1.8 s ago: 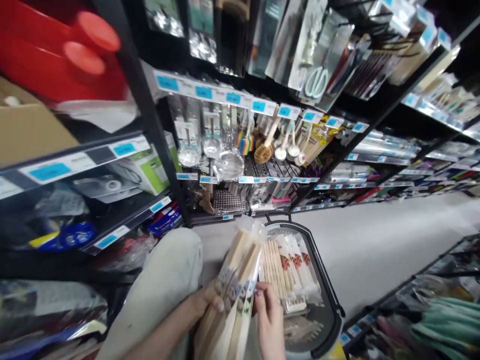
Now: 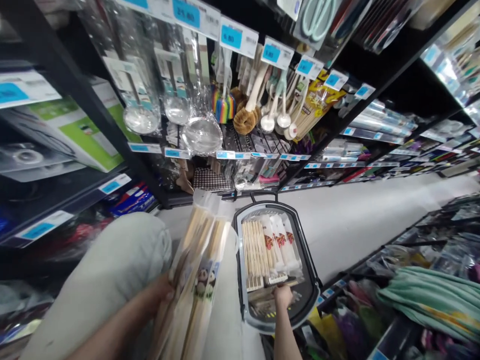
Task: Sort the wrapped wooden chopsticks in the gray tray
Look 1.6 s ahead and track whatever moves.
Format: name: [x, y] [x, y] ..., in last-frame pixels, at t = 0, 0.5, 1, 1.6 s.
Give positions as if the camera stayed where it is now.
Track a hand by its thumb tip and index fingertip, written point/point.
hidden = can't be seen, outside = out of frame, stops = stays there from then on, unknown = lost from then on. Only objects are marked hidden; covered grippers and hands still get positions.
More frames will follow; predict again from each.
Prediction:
bundle of wrapped wooden chopsticks: hidden hidden [204, 280] [181, 288]
wrapped chopstick pack with panda label: hidden hidden [220, 280] [237, 288]

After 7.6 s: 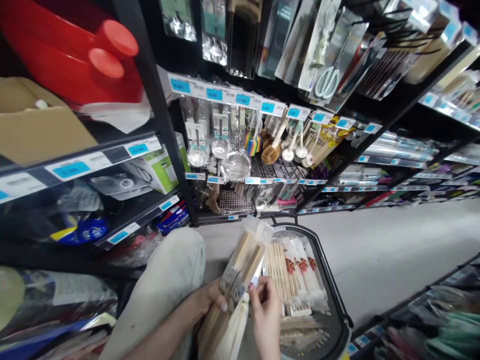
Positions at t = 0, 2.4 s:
bundle of wrapped wooden chopsticks: [234, 290] [242, 279]
wrapped chopstick pack with panda label: [246, 298] [296, 303]
left hand: [223, 313]/[239, 298] [232, 297]/[251, 275]
right hand: [254, 282]/[255, 287] [286, 299]/[290, 315]

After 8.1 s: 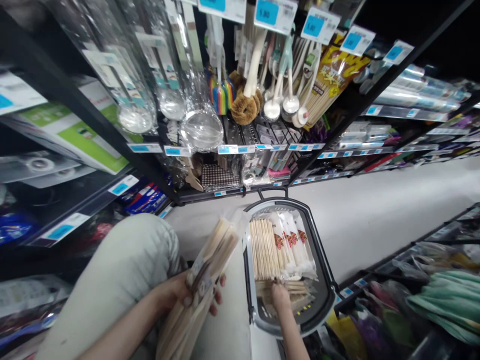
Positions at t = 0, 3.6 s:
bundle of wrapped wooden chopsticks: [203, 288] [197, 301]

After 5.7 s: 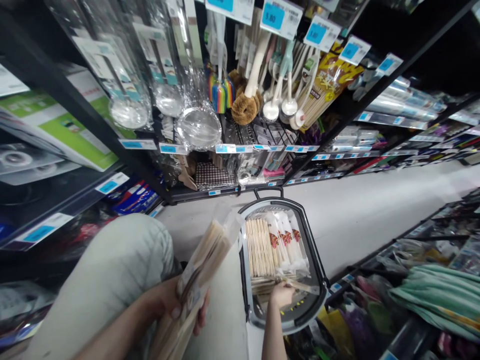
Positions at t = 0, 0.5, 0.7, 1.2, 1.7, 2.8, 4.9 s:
bundle of wrapped wooden chopsticks: [193, 292] [195, 289] [197, 288] [202, 287] [201, 303] [164, 315] [198, 280]
wrapped wooden chopstick pack: [291, 285] [278, 284] [277, 283] [275, 282] hidden hidden hidden
wrapped chopstick pack with panda label: hidden hidden hidden hidden [214, 301] [302, 292] hidden
left hand: [169, 322]/[200, 306] [170, 323]/[201, 311] [172, 322]/[202, 309] [182, 316]/[210, 304] [192, 325]/[215, 308] [168, 317]/[177, 306] [200, 286]/[210, 273]

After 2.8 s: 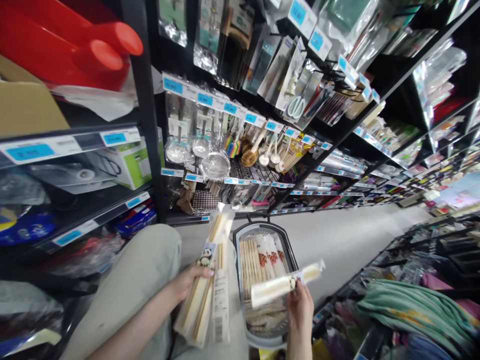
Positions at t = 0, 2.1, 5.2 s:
bundle of wrapped wooden chopsticks: [206, 278] [218, 268] [216, 266]
left hand: [212, 277]/[212, 275] [221, 270]/[224, 266] [225, 265]/[223, 264]

